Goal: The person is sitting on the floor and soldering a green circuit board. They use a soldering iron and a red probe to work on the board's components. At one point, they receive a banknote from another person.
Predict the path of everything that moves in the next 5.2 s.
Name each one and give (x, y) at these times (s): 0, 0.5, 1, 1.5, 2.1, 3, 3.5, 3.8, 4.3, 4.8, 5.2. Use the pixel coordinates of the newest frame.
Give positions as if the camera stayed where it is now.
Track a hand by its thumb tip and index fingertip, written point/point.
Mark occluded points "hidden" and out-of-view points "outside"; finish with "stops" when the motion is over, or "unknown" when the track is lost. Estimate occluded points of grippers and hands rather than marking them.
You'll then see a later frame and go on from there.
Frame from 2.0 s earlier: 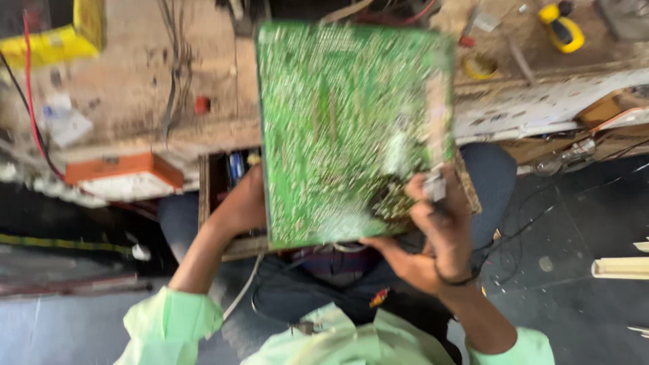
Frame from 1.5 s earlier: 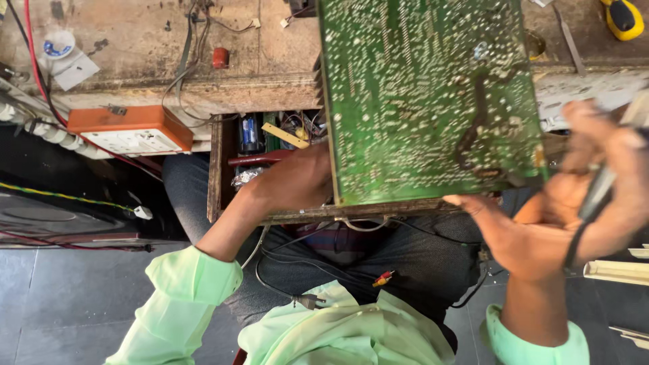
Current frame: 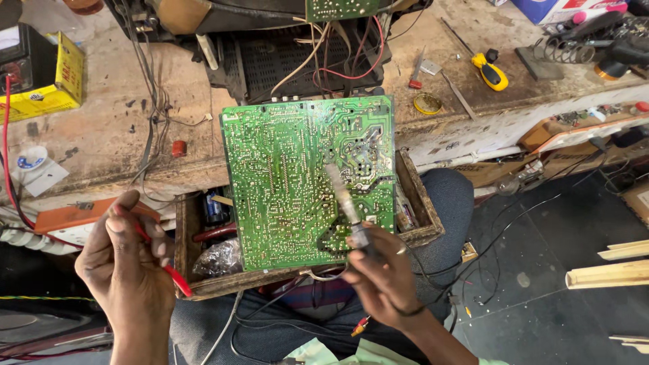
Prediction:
black-handled soldering iron: (354, 221) (459, 171) (437, 150) (435, 151) (433, 153) (440, 159) (440, 158) (472, 162) (466, 159) (474, 129) (466, 124)
red toothbrush: (157, 255) (171, 252) (193, 257) (209, 204) (280, 149) (339, 132) (342, 135) (338, 140) (322, 166) (293, 179) (290, 180)
left hand: (116, 218)/(134, 198) (158, 220)/(163, 193) (195, 223)/(191, 191) (212, 218)/(213, 181) (278, 164)/(287, 136) (331, 137)/(319, 140) (332, 143)/(325, 154) (331, 147)/(329, 159) (315, 172)/(309, 179) (286, 184)/(280, 187) (284, 185)/(277, 188)
right hand: (346, 274)/(353, 253) (504, 204)/(490, 181) (482, 166)/(464, 160) (481, 162)/(461, 170) (478, 167)/(459, 171) (486, 177)/(462, 177) (485, 177)/(464, 178) (526, 179)/(491, 180) (502, 174)/(482, 172) (501, 143)/(495, 140) (494, 133)/(495, 130)

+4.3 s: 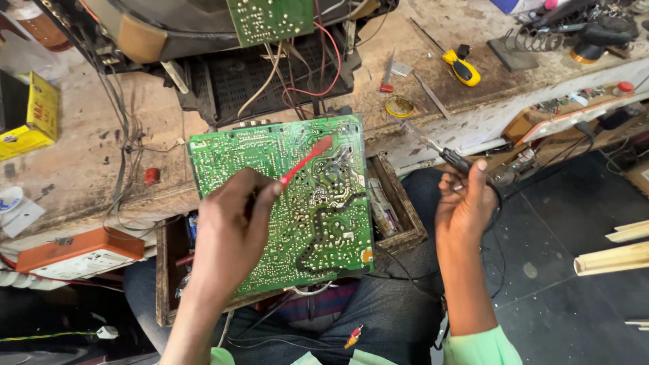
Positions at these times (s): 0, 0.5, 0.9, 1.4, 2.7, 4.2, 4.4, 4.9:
black-handled soldering iron: (444, 153) (445, 124) (435, 120) (398, 164) (393, 170) (402, 169) (401, 169) (396, 175)
red toothbrush: (285, 180) (259, 196) (256, 198) (270, 175) (297, 155) (258, 156) (259, 157) (265, 158)
left hand: (278, 188)/(273, 195) (252, 202)/(247, 205) (250, 203)/(244, 206) (262, 181)/(255, 185) (291, 159)/(283, 163) (249, 165)/(246, 171) (251, 166)/(246, 172) (260, 165)/(252, 169)
right hand: (481, 166)/(462, 165) (472, 135)/(468, 133) (462, 127)/(465, 124) (431, 186)/(439, 167) (413, 191)/(432, 177) (446, 186)/(434, 175) (446, 184)/(429, 175) (441, 192)/(427, 180)

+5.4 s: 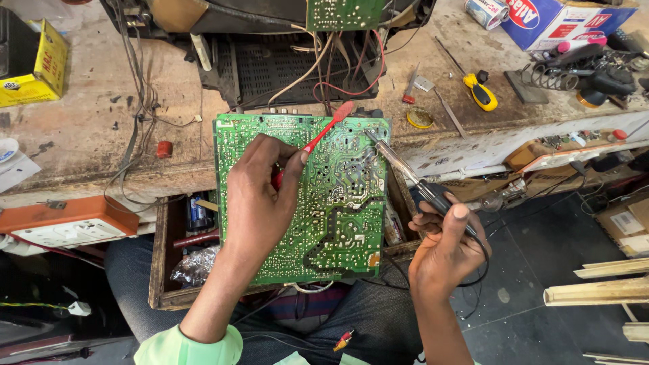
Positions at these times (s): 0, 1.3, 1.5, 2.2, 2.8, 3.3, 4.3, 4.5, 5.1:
black-handled soldering iron: (419, 184) (419, 190) (464, 184) (438, 168) (456, 129) (421, 179) (411, 187) (412, 188) (433, 195)
red toothbrush: (308, 149) (331, 156) (327, 151) (285, 149) (272, 147) (287, 147) (331, 148) (333, 147) (334, 166)
left hand: (301, 154)/(290, 159) (324, 160)/(319, 165) (322, 162)/(316, 168) (277, 154)/(266, 166) (264, 155)/(254, 164) (277, 155)/(269, 160) (325, 153)/(313, 157) (327, 152)/(315, 156) (321, 164)/(314, 169)
right hand: (462, 209)/(447, 197) (467, 211)/(451, 200) (508, 214)/(482, 202) (470, 180)/(458, 180) (469, 141)/(473, 139) (456, 203)/(462, 189) (426, 215)/(447, 204) (427, 216)/(447, 205) (464, 226)/(480, 212)

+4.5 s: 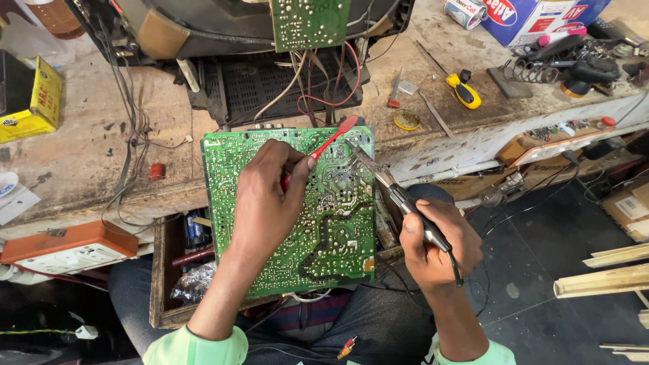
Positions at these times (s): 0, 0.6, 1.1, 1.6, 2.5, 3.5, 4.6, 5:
black-handled soldering iron: (393, 190) (414, 195) (398, 188) (393, 186) (419, 172) (406, 171) (407, 174) (445, 166)
red toothbrush: (313, 156) (316, 174) (285, 161) (309, 157) (267, 160) (270, 161) (296, 159) (307, 165)
left hand: (308, 161)/(297, 165) (303, 173)/(297, 179) (277, 167)/(270, 174) (302, 163)/(293, 169) (258, 167)/(252, 176) (262, 167)/(256, 174) (289, 163)/(281, 169) (301, 172)/(294, 177)
right hand: (410, 215)/(429, 203) (446, 222)/(462, 208) (420, 212)/(440, 200) (408, 211)/(431, 201) (465, 181)/(450, 180) (450, 177)/(432, 181) (451, 180)/(432, 185) (492, 178)/(469, 183)

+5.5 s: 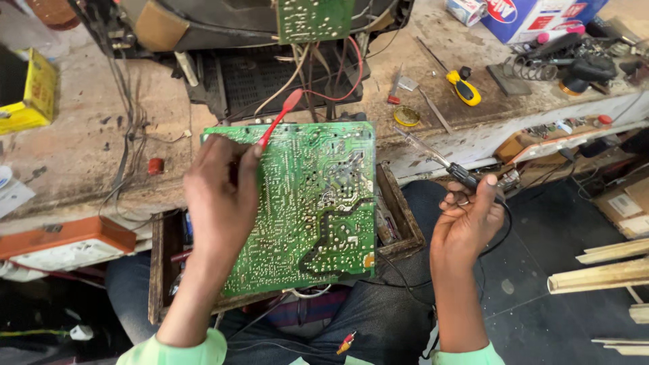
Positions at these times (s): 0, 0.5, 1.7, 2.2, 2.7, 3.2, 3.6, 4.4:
black-handled soldering iron: (450, 167) (460, 146) (391, 175) (389, 172) (394, 172) (400, 161) (410, 150) (455, 160)
red toothbrush: (263, 143) (258, 152) (264, 156) (276, 154) (280, 155) (290, 158) (296, 156) (307, 159)
left hand: (260, 152)/(254, 162) (249, 158)/(240, 170) (257, 161)/(248, 170) (270, 161)/(260, 166) (275, 161)/(264, 165) (285, 163)/(275, 168) (290, 161)/(280, 166) (297, 168)/(289, 173)
right hand: (492, 180)/(470, 185) (490, 157)/(480, 161) (419, 199)/(437, 184) (416, 195)/(437, 181) (421, 195)/(439, 182) (437, 180)/(446, 171) (452, 156)/(454, 154) (507, 170)/(510, 167)

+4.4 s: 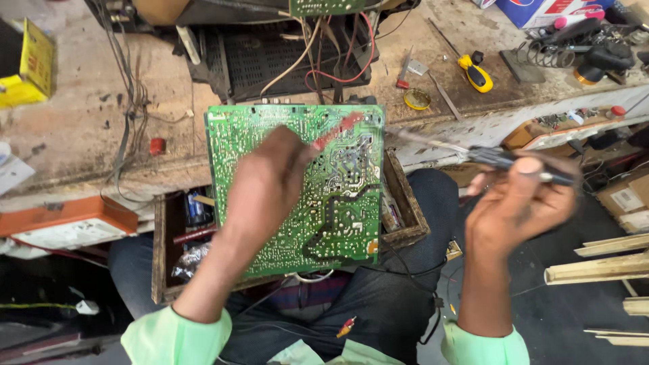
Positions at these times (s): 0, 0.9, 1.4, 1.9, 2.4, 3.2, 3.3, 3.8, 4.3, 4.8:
black-handled soldering iron: (471, 153) (418, 155) (418, 160) (414, 164) (412, 165) (412, 167) (414, 168) (452, 169) (447, 156) (458, 124)
red toothbrush: (317, 146) (264, 143) (264, 145) (272, 143) (274, 144) (298, 142) (299, 141) (304, 158) (263, 149) (244, 157)
left hand: (308, 155)/(298, 160) (255, 149)/(248, 157) (257, 150)/(250, 159) (266, 148)/(257, 155) (268, 148)/(259, 156) (291, 147)/(283, 152) (294, 147)/(285, 152) (300, 158)/(291, 164) (254, 154)/(244, 166) (237, 162)/(227, 170)
right hand: (526, 166)/(528, 163) (471, 158)/(460, 165) (470, 167)/(458, 174) (464, 169)/(453, 176) (460, 170)/(446, 175) (458, 174)/(449, 177) (458, 174)/(449, 177) (502, 175)/(483, 176) (485, 166)/(472, 171) (484, 126)/(479, 130)

